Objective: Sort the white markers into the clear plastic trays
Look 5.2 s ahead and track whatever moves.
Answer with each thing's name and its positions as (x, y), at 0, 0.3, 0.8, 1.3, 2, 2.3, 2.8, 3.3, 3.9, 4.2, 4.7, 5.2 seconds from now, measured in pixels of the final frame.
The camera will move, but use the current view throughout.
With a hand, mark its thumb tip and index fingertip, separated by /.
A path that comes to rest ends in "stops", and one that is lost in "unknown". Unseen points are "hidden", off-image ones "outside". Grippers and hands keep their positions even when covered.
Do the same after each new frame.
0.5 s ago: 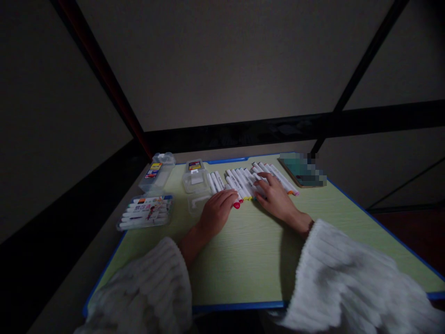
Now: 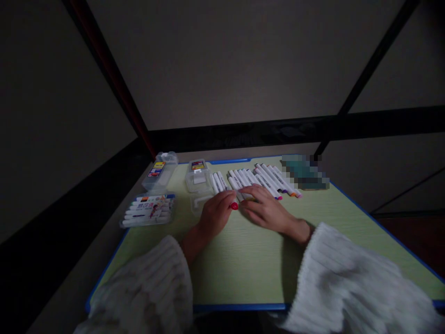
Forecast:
white marker with red cap: (230, 200) (234, 203) (236, 207) (233, 210) (217, 194) (211, 194) (209, 195) (209, 195) (209, 193) (209, 192) (210, 190) (215, 193)
left hand: (231, 205)/(238, 198) (235, 206)/(239, 203) (238, 208)/(242, 202) (234, 210)/(239, 204) (216, 197)/(217, 191) (211, 192)/(215, 188) (207, 193)/(213, 189) (208, 195)/(213, 188) (209, 194)/(213, 185) (209, 193)/(213, 183) (209, 194)/(213, 182) (215, 198)/(219, 184)
right hand: (247, 211)/(241, 208) (241, 213)/(233, 209) (240, 213)/(231, 205) (242, 214)/(228, 204) (241, 214)/(227, 203) (242, 214)/(228, 204) (241, 215)/(228, 206) (241, 215)/(228, 206) (241, 215)/(228, 207) stops

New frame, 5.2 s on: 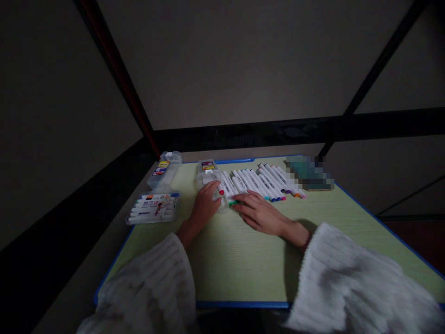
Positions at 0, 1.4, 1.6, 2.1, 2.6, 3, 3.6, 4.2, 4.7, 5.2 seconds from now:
left hand: (218, 197)/(222, 183) (221, 197)/(224, 181) (222, 197)/(223, 182) (221, 197)/(223, 181) (221, 197)/(224, 182) (222, 197)/(224, 182) (222, 197)/(225, 184) (220, 196)/(221, 180) (216, 191)/(221, 185) (217, 198)/(223, 196)

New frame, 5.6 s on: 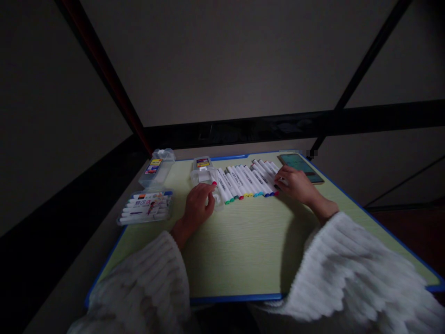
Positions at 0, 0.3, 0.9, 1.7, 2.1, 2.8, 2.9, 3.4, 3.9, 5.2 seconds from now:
right hand: (277, 181)/(275, 182) (276, 182)/(274, 183) (254, 193)/(256, 186) (247, 198)/(246, 187) (246, 199)/(243, 186) (246, 198)/(243, 189) (246, 198)/(243, 190) (246, 200)/(244, 191) (243, 199)/(245, 191) (247, 194)/(252, 193)

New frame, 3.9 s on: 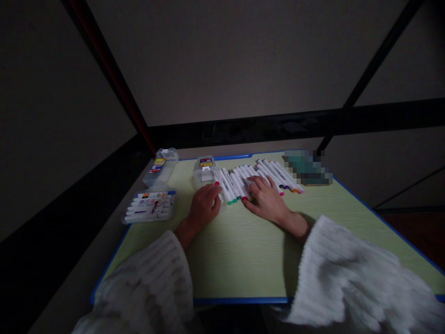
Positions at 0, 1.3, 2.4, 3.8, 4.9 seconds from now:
white marker with yellow cap: (241, 182) (243, 182) (242, 184) (229, 196) (211, 188)
left hand: (216, 195)/(223, 192) (217, 195)/(223, 192) (216, 195)/(222, 192) (231, 201)/(229, 190) (213, 187)/(215, 180)
right hand: (245, 199)/(247, 191) (250, 194)/(254, 193) (247, 193)/(245, 189) (238, 211)/(227, 193) (236, 215)/(223, 201)

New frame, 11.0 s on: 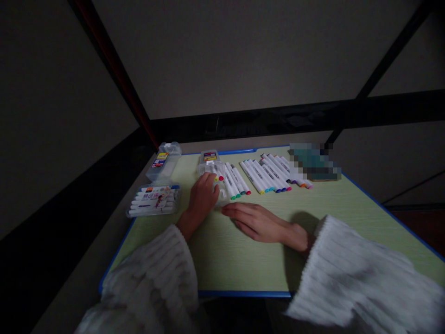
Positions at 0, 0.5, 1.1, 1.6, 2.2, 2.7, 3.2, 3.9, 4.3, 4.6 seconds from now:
right hand: (238, 223)/(221, 216) (242, 212)/(234, 210) (275, 182)/(267, 181) (270, 189)/(263, 185) (267, 192)/(261, 187) (267, 192)/(257, 185) (266, 192)/(253, 188) (261, 191)/(251, 196) stops

